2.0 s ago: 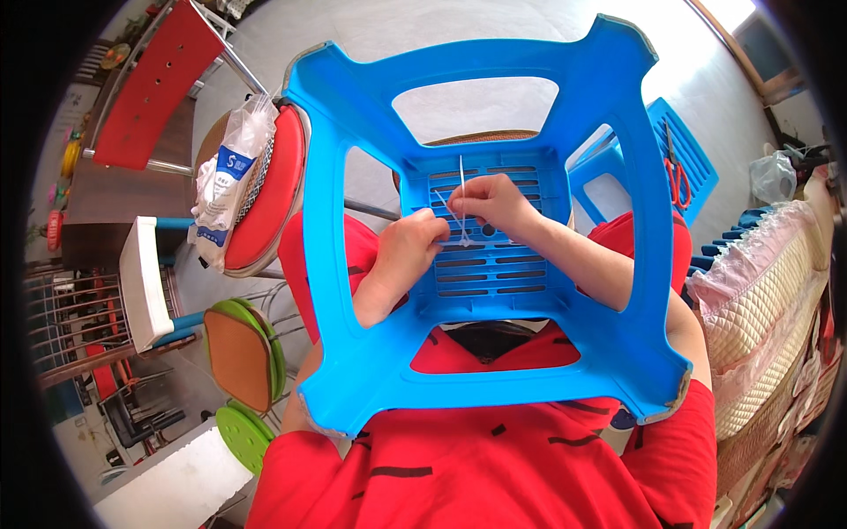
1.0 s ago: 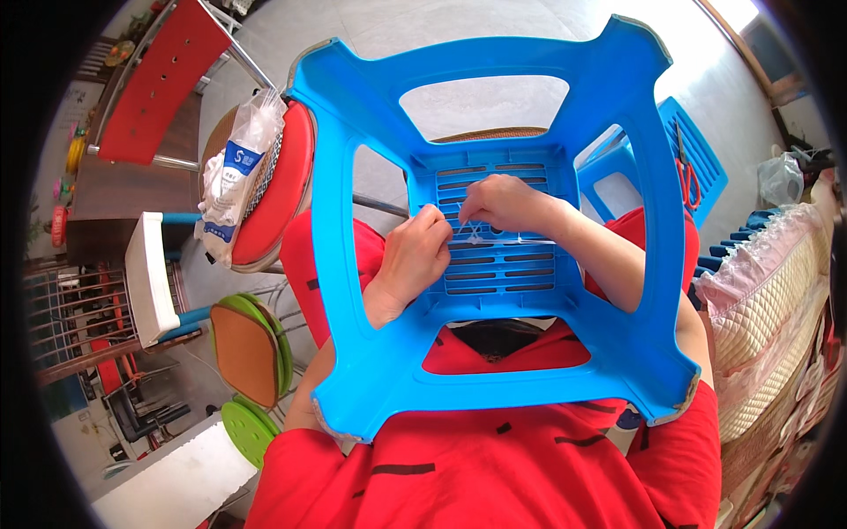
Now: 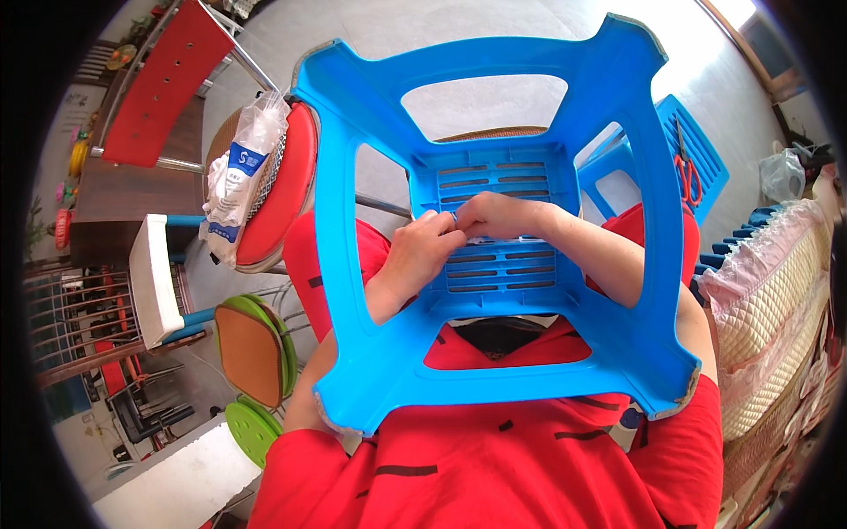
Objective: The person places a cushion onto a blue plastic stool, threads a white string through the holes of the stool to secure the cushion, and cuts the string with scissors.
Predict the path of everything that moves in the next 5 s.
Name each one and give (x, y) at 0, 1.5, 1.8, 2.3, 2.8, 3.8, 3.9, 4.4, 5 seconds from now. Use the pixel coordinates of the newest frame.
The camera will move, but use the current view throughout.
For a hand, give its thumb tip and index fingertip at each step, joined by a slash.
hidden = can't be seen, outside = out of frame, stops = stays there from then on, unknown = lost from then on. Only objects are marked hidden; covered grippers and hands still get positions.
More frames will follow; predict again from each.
white string: (474, 239) (473, 236) (473, 234) (472, 233) (472, 230) (485, 241) (488, 241) (526, 242) (532, 240)
left hand: (449, 247)/(455, 243) (468, 225)/(464, 222) (468, 225)/(464, 222) (457, 239)/(453, 229) (457, 238)/(451, 233) (467, 230)/(462, 223) (468, 214)/(460, 210) (513, 242)/(514, 235) (520, 247)/(519, 232)
right hand: (464, 242)/(456, 241) (474, 223)/(469, 220) (471, 221)/(470, 222) (468, 189)/(467, 196) (458, 185)/(457, 188) (499, 194)/(495, 193) (520, 210)/(514, 211) (530, 217)/(532, 213) (536, 213)/(533, 210)

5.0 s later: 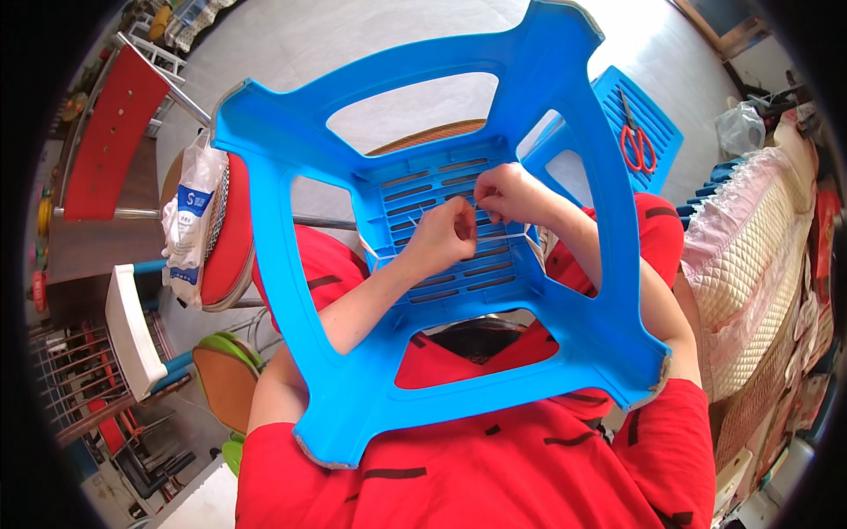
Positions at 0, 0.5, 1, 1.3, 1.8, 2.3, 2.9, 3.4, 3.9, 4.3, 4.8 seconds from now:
white string: (484, 235) (478, 236) (481, 237) (482, 237) (480, 235) (476, 235) (481, 241) (475, 234) (468, 235) (464, 235) (480, 233)
left hand: (474, 243)/(470, 229) (473, 239)/(463, 229) (473, 239)/(462, 233) (473, 238)/(464, 233) (471, 237)/(458, 234) (470, 237)/(456, 234) (473, 245)/(469, 236) (467, 232)/(464, 228) (468, 222)/(466, 220) (455, 220)/(458, 214) (462, 223)/(469, 218)
right hand: (485, 207)/(481, 205) (474, 220)/(471, 217) (479, 233)/(475, 230) (483, 236)/(478, 233) (475, 222)/(473, 221) (473, 220)/(470, 218) (481, 237)/(474, 232) (484, 233)/(476, 227) (479, 232)/(475, 228) (490, 216)/(484, 212) (505, 221)/(502, 218)

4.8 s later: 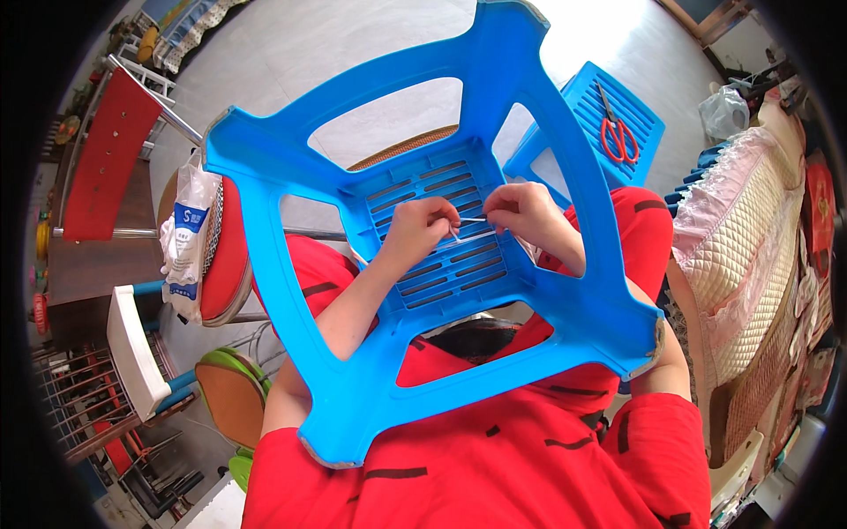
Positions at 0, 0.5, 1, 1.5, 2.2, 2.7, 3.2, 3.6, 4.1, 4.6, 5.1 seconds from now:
white string: (466, 234) (464, 232) (463, 235) (467, 239) (461, 237) (453, 241) (460, 239) (457, 241) (457, 241) (449, 238) (461, 235)
left hand: (448, 226)/(455, 221) (458, 240)/(454, 220) (456, 241)/(453, 219) (456, 243)/(452, 229) (456, 231)/(450, 229) (448, 238)/(454, 232) (449, 238)/(450, 231) (448, 237)/(451, 228) (449, 238)/(456, 231) (435, 217)/(437, 208) (452, 246)/(449, 236)
right hand: (489, 221)/(486, 218) (467, 213)/(464, 211) (464, 218)/(461, 216) (467, 234)/(464, 233) (470, 239)/(462, 229) (465, 236)/(465, 228) (470, 228)/(463, 227) (462, 239)/(461, 235) (465, 238)/(450, 223) (458, 229)/(451, 223) (454, 219)/(451, 221)

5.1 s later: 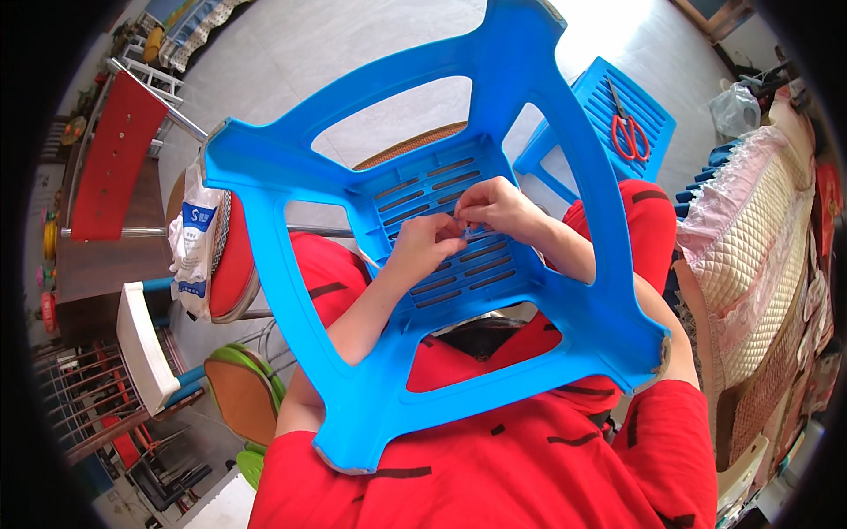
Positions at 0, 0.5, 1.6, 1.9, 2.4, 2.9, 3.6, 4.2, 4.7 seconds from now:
left hand: (461, 244)/(458, 234) (463, 238)/(466, 234) (466, 224)/(467, 224) (468, 216)/(475, 220) (466, 208)/(473, 217) (462, 214)/(455, 206) (464, 244)/(466, 236) (470, 243)/(472, 239) (471, 237)/(472, 235)
right hand: (462, 217)/(459, 219) (455, 208)/(452, 209) (459, 205)/(454, 207) (484, 234)/(486, 236) (490, 239)/(490, 241) (479, 214)/(465, 199) (483, 225)/(481, 226) (485, 216)/(480, 215) (480, 214)/(475, 212)

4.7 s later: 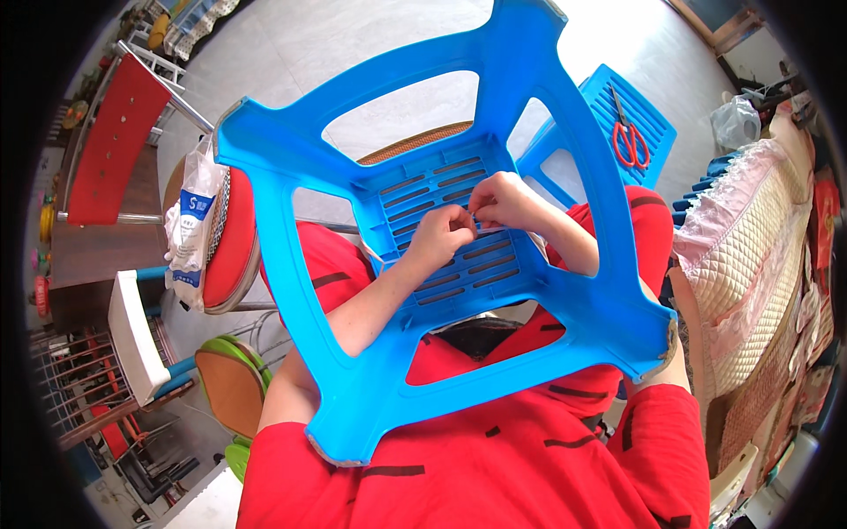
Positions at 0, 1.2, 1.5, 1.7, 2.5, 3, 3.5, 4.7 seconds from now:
left hand: (470, 236)/(472, 234) (473, 223)/(470, 221) (472, 230)/(469, 228) (474, 235)/(470, 229) (467, 235)/(465, 223) (473, 236)/(465, 227) (475, 239)/(470, 231) (459, 216)/(457, 209)
right hand: (480, 214)/(476, 211) (486, 235)/(480, 227) (486, 234)/(480, 226) (485, 231)/(482, 224) (487, 232)/(486, 225) (486, 240)/(468, 210) (485, 241)/(478, 224) (473, 226)/(470, 223)

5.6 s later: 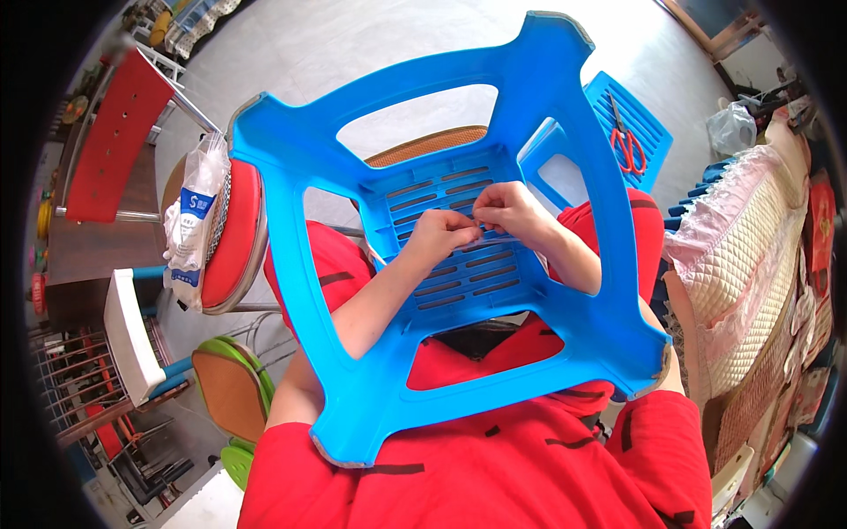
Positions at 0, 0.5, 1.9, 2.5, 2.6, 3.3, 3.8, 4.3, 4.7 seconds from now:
white string: (483, 238) (463, 232) (459, 243) (485, 238) (474, 239) (477, 235) (468, 237) (457, 245) (439, 249)
red-handled scissors: (623, 139) (623, 139) (624, 139) (628, 130) (625, 126) (569, 205) (515, 219) (514, 206) (508, 218)
left hand: (475, 231)/(476, 234) (477, 245)/(473, 240) (407, 187)/(423, 181) (476, 239)/(483, 235) (472, 231)/(475, 226) (474, 216)/(469, 213) (477, 216)/(471, 212) (451, 193)/(450, 195) (430, 235)/(428, 235)
right hand: (477, 215)/(476, 218) (469, 221)/(469, 221) (626, 143)/(629, 135) (629, 158)/(637, 140) (629, 152)/(638, 130) (603, 220)/(589, 193) (540, 230)/(518, 206) (542, 215)/(523, 199) (534, 223)/(513, 210)

